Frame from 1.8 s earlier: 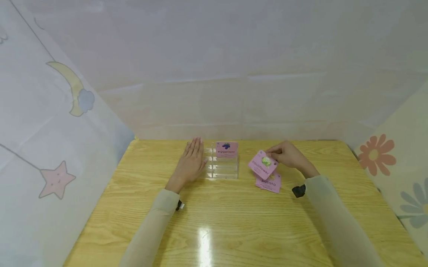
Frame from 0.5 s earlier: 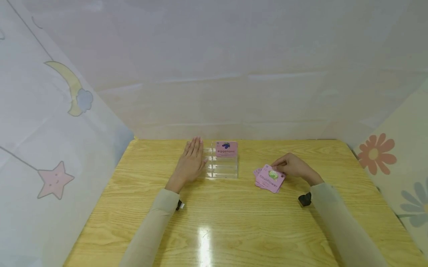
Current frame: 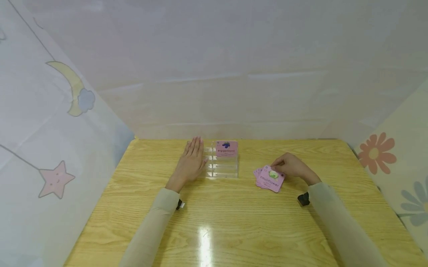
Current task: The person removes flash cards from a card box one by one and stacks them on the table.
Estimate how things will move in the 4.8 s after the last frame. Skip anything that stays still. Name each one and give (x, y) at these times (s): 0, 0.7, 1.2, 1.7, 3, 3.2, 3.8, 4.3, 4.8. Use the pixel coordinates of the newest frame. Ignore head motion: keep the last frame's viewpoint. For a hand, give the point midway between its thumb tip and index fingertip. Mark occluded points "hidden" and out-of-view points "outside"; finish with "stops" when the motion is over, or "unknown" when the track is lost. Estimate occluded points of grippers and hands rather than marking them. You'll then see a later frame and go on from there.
right hand: (277, 169) (273, 170) (272, 166) (270, 160) (249, 147) (245, 146) (229, 147) (224, 148) (225, 146)

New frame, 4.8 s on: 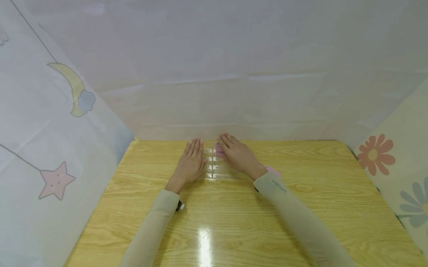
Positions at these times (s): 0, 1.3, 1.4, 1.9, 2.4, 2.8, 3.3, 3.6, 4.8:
pink eggplant flash card: (220, 151) (221, 151) (221, 151) (223, 151) (223, 151) (224, 151) (224, 149) (225, 147) (243, 150)
right hand: (225, 147) (226, 144) (225, 144) (226, 145) (224, 146) (225, 146) (224, 140) (226, 139) (251, 138)

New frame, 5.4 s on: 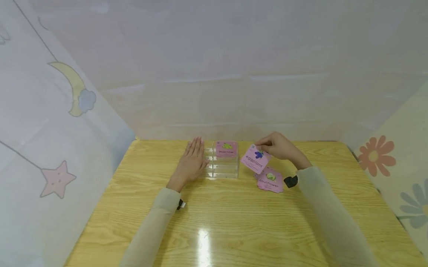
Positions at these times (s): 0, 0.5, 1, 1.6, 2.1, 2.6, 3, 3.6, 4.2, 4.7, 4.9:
pink eggplant flash card: (255, 159) (266, 171) (267, 174) (267, 177) (269, 180) (269, 180) (267, 181) (275, 179) stops
right hand: (262, 147) (271, 157) (274, 164) (274, 168) (272, 168) (272, 169) (272, 169) (271, 163) (264, 159) (258, 154) (255, 153)

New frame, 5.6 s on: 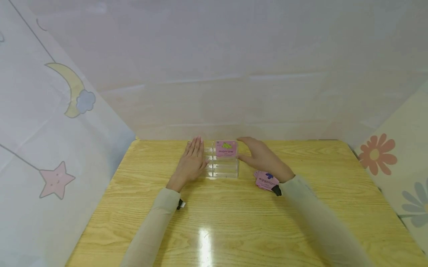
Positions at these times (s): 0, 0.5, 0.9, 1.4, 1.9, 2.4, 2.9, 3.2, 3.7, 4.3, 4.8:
right hand: (241, 148) (231, 151) (226, 152) (223, 150) (225, 148) (225, 146) stops

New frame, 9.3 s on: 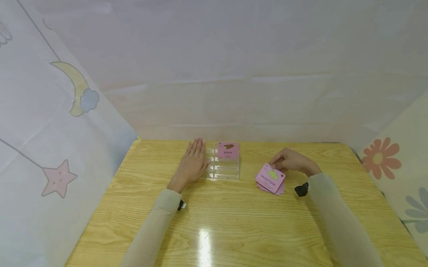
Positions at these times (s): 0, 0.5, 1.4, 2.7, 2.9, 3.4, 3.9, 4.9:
right hand: (276, 167) (276, 169) (276, 170) (273, 163) (271, 160) (267, 154) (257, 147) (238, 145)

